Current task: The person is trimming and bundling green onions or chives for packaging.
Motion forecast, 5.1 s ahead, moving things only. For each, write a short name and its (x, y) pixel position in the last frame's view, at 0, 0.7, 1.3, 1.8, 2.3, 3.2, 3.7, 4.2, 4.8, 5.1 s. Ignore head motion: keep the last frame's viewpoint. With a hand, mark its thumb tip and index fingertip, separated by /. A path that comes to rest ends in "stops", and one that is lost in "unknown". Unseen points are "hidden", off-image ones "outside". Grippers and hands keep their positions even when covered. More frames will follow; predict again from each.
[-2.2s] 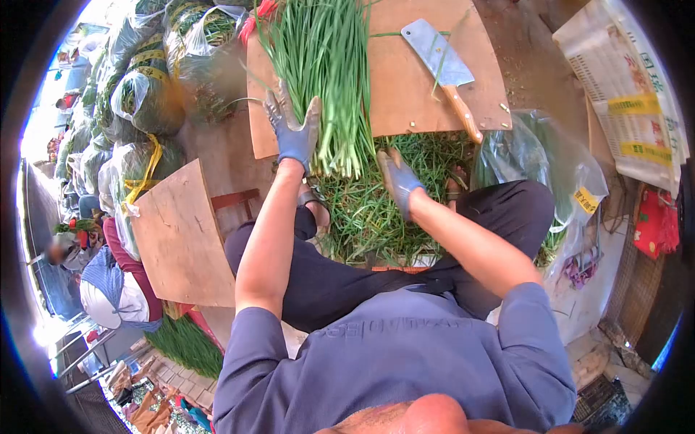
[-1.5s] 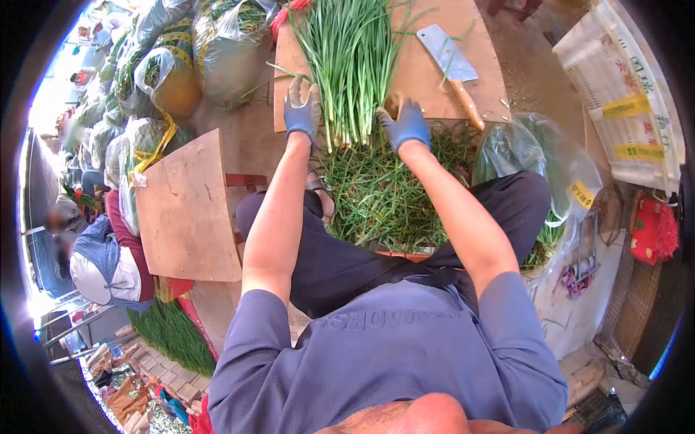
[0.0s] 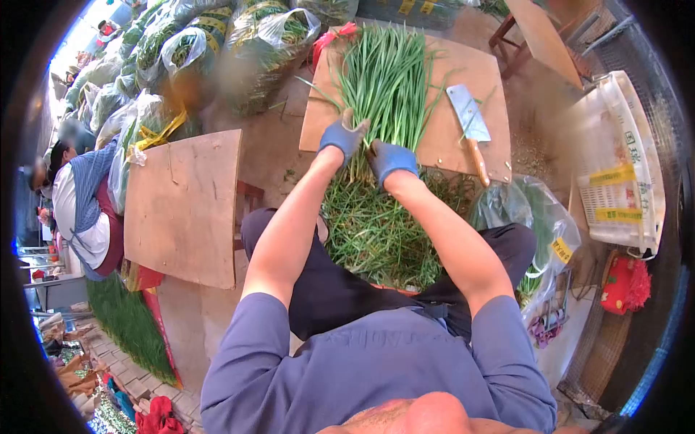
bunch of trimmed chives: (382, 92) (387, 100) (401, 97) (401, 110) stops
clear plastic bag with yellow tape: (530, 226) (530, 226) (530, 226) (520, 247) (511, 248) (516, 242) (505, 244) (506, 248) (493, 248) (498, 238)
left hand: (366, 122)/(347, 105) (355, 126)/(339, 104) (376, 121)/(364, 101) (545, 275)/(552, 257) (539, 243)/(538, 232) (525, 303)/(523, 299) (565, 243)/(558, 224) (584, 232)/(569, 228) (602, 220)/(602, 231) (566, 260)/(562, 266)
right hand: (363, 152)/(377, 154) (423, 189)/(432, 171) (414, 144)/(429, 125) (521, 289)/(538, 283) (544, 283)/(552, 275) (556, 279)/(562, 276) (563, 279)/(565, 282) (529, 276)/(545, 277) (525, 277)/(541, 282) (535, 279)/(540, 275)

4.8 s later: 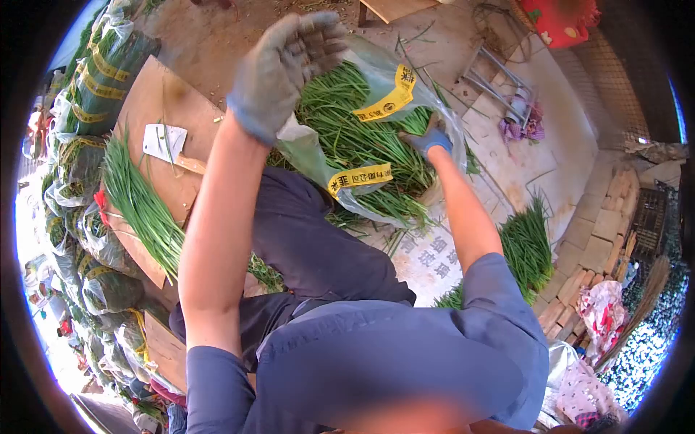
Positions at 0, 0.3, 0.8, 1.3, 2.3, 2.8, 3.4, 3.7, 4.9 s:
clear plastic bag with yellow tape: (364, 132) (353, 122) (354, 130) (350, 123) (352, 116) stops
bunch of long untrimmed chives: hidden hidden (405, 148) (401, 135) (383, 164) (386, 159) (400, 192) (412, 196) (477, 197)
left hand: (291, 19)/(332, 18) (344, 122)/(366, 121) (357, 144)/(365, 146) (364, 164)/(367, 169) (381, 147)/(393, 146) (380, 147)/(398, 153) (410, 205)/(421, 205) (434, 243)/(433, 223) (424, 272)/(429, 230)
right hand: (402, 135)/(435, 112) (410, 128)/(421, 111) (410, 184)/(424, 148) (429, 155)/(435, 135) (420, 154)/(423, 156) (397, 180)/(398, 182) (435, 163)/(399, 168) (443, 162)/(426, 165) (508, 257)/(502, 218)

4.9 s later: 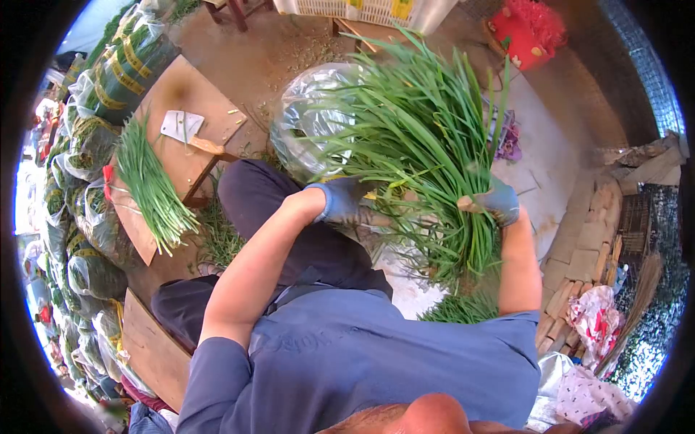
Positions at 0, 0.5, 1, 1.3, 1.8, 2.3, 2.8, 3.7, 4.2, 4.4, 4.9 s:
bunch of long untrimmed chives: (429, 152) (358, 150) (115, 309) (123, 333) (194, 288) (160, 310) (201, 275) (100, 377) (88, 369) (89, 368) (102, 367)
left hand: (389, 216)/(395, 187) (342, 26)/(395, 31) (42, 298)/(43, 268) (117, 313)/(122, 313) (201, 274)/(199, 266) (161, 299)/(161, 285) (190, 281)/(191, 270) unknown
right hand: (462, 198)/(456, 173) (349, 142)/(313, 97) (110, 306)/(99, 274) (139, 308)/(129, 294) (225, 290)/(205, 264) (207, 282)/(189, 262) (206, 231)/(202, 218) (198, 351)/(150, 328) (158, 324)/(151, 316) (154, 329)/(137, 314) (168, 276)/(172, 277)

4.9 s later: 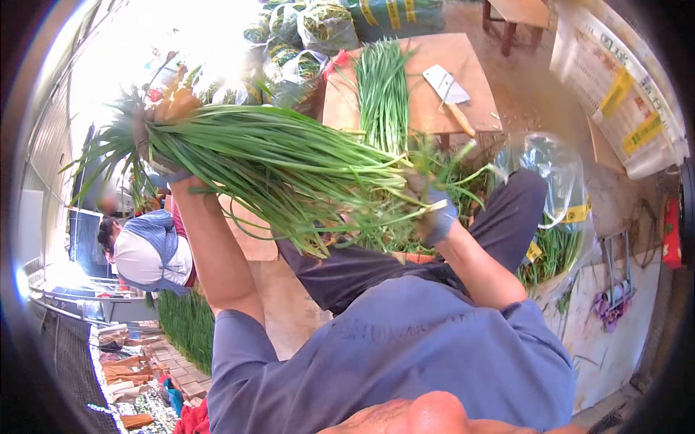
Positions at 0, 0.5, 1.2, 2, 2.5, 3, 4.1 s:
bunch of long untrimmed chives: (255, 157) (241, 155) (245, 155) (230, 145) (250, 129) (286, 95) (271, 113)
left hand: (140, 110)/(150, 130) (128, 122)/(142, 119) (130, 127)/(145, 131) (135, 113)/(144, 108) (159, 62)/(171, 63) (191, 22)/(206, 32) (150, 43)/(168, 39)
right hand: (409, 173)/(401, 177) (373, 189)/(387, 166) (377, 165)/(379, 174) (414, 235)/(405, 202) (417, 247)/(414, 224) (352, 218)/(355, 208) (379, 153)/(386, 140)

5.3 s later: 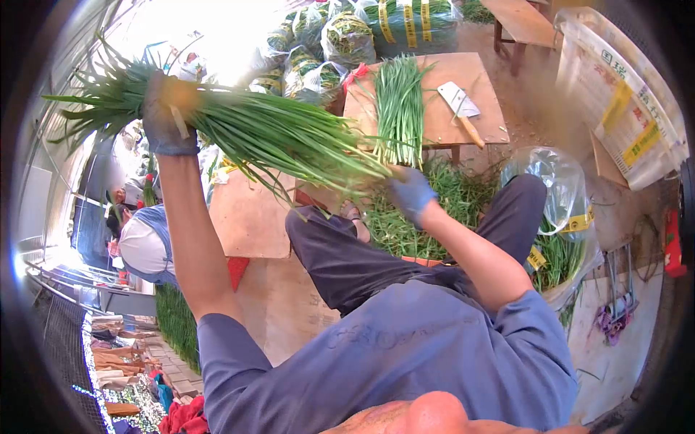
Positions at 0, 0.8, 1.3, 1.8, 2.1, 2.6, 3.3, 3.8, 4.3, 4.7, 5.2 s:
bunch of long untrimmed chives: (250, 125) (254, 139) (262, 161) (261, 171) (245, 185) (217, 189) (220, 197) (223, 196) (229, 189) (256, 173) (240, 176)
left hand: (157, 77)/(166, 77) (149, 113)/(162, 115) (165, 127)/(182, 127) (154, 125)/(169, 120) (141, 116)/(154, 111) (105, 137)/(114, 135) (95, 144)/(103, 145) (97, 147)/(106, 150) (100, 146)/(112, 152) (132, 145)/(154, 149) (128, 113)/(134, 123)
right hand: (381, 177)/(376, 175) (408, 182)/(399, 190) (353, 205)/(352, 205) (404, 228)/(406, 204) (320, 145)/(313, 99) (415, 241)/(411, 229) (343, 187)/(326, 197) (345, 193)/(341, 191) (348, 189)/(348, 189) (378, 180)/(373, 185) (431, 228)/(433, 224)

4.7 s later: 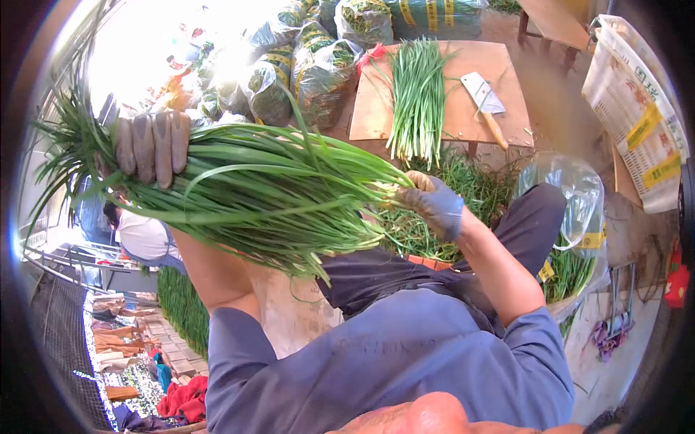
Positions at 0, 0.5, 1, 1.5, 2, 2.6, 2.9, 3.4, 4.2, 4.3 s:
bunch of long untrimmed chives: (250, 187) (235, 178) (233, 171) (239, 174) (243, 174) (265, 156) (274, 147) (271, 148) (279, 143) (278, 139)
left hand: (98, 166)/(124, 167) (103, 114)/(111, 125) (111, 101)/(107, 131) (105, 99)/(105, 128) (120, 87)/(117, 122) (147, 75)/(151, 83) (144, 69)/(154, 77) (147, 81)/(160, 84) (147, 80)/(171, 71) (144, 78)/(168, 65)
right hand: (395, 189)/(388, 191) (444, 233)/(446, 228) (391, 177)/(409, 147) (382, 180)/(380, 159) (372, 187)/(371, 179) (408, 241)/(397, 228) (377, 239)/(383, 212) (370, 233)/(368, 216) (354, 241)/(371, 189) (351, 233)/(367, 185)

